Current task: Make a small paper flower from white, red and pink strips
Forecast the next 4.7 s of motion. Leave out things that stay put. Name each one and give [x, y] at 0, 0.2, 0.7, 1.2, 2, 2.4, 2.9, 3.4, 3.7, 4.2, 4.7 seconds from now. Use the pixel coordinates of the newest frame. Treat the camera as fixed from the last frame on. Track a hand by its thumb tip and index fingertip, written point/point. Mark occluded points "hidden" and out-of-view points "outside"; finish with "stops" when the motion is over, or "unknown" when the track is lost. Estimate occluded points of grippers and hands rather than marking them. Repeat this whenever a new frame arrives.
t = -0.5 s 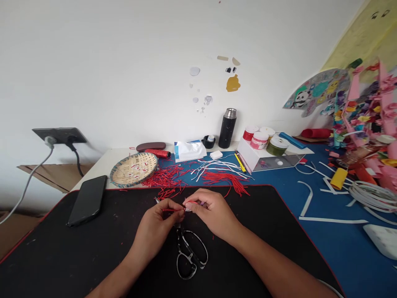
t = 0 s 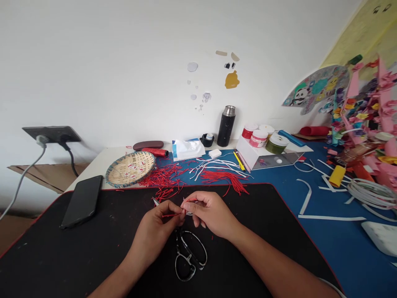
right hand: [183, 205]/[181, 208] [182, 208]/[181, 210] [182, 212]/[182, 208] [183, 215]/[178, 213] [183, 214]/[181, 213] [184, 208]/[185, 207] [179, 217]/[182, 206] [189, 210]/[184, 209] [189, 209]/[180, 205] [188, 210]/[183, 212] [184, 213]/[182, 217]

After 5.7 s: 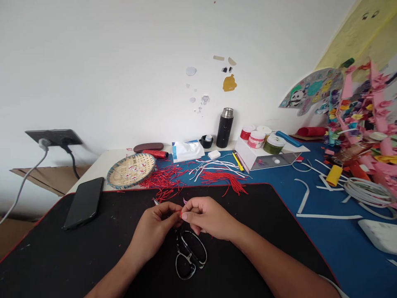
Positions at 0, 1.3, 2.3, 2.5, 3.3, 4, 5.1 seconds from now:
right hand: [181, 216]/[182, 221] [184, 216]/[183, 217] [183, 214]/[184, 214] [182, 213]/[185, 214] [183, 213]/[185, 215] [186, 203]/[186, 204] [185, 213]/[185, 215]

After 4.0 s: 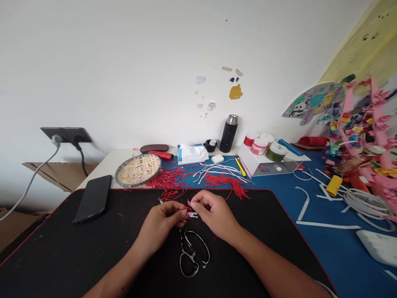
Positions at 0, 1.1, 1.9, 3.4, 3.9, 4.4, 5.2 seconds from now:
red and white paper strip piece: [190, 213] [187, 212] [183, 211] [183, 210] [187, 208] stops
left hand: [190, 210]/[188, 214] [190, 211]/[189, 214] [183, 200]/[183, 202] [179, 196]/[176, 188] [189, 208]/[190, 210] [186, 205]/[185, 210] [186, 204]/[183, 214]
right hand: [191, 204]/[191, 206] [189, 213]/[189, 216] [191, 225]/[189, 225] [187, 207]/[191, 211] [189, 205]/[192, 208] [193, 196]/[193, 202] [193, 201]/[192, 204]

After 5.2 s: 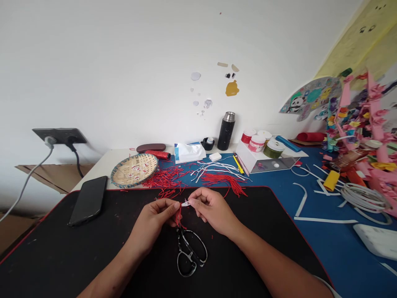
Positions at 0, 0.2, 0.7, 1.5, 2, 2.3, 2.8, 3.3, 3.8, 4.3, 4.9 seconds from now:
red and white paper strip piece: [182, 205] [182, 205] [181, 206] [184, 207] [183, 208] [184, 210] [182, 210] [182, 212] [181, 213] [184, 216] [183, 204]
left hand: [183, 203]/[180, 213] [182, 202]/[179, 214] [183, 202]/[179, 215] [186, 204]/[186, 205] [190, 212]/[191, 209] [187, 207]/[187, 215] [177, 200]/[184, 205] [182, 210]/[185, 206] [185, 208]/[185, 214] [187, 209]/[183, 215] [182, 200]/[179, 205]
right hand: [189, 200]/[189, 203] [190, 202]/[188, 204] [190, 204]/[188, 206] [187, 207]/[187, 208] [187, 204]/[187, 208] [186, 204]/[187, 208] [185, 204]/[187, 211] [185, 205]/[186, 212] [183, 208]/[186, 215] [185, 208]/[186, 213] [181, 217]/[183, 220]

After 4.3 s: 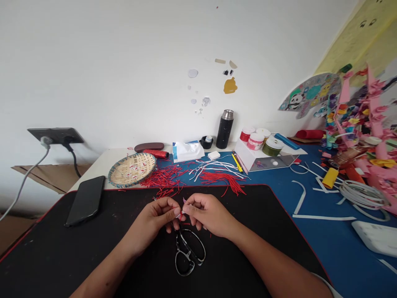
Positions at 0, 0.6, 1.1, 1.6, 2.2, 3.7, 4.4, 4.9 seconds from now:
red and white paper strip piece: [181, 215] [181, 203] [177, 203] [175, 205] [172, 202] [183, 206] stops
left hand: [184, 208]/[181, 214] [179, 200]/[177, 205] [176, 199]/[174, 205] [175, 198]/[171, 205] [172, 196]/[169, 203] [184, 207]/[183, 214] stops
right hand: [183, 207]/[184, 212] [178, 216]/[181, 219] [180, 212]/[186, 222] [180, 216]/[190, 225] [176, 212]/[182, 221] [184, 202]/[186, 207] stops

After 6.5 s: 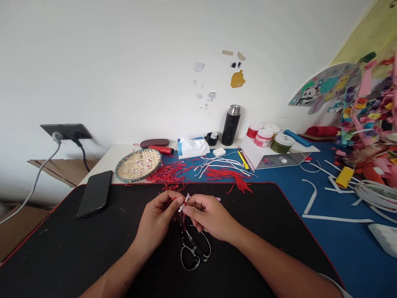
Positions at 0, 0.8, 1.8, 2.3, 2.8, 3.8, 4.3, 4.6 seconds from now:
right hand: [182, 207]/[186, 215] [187, 214]/[190, 220] [186, 200]/[188, 206] [188, 197]/[191, 203] [189, 199]/[190, 204] [192, 193]/[193, 200] stops

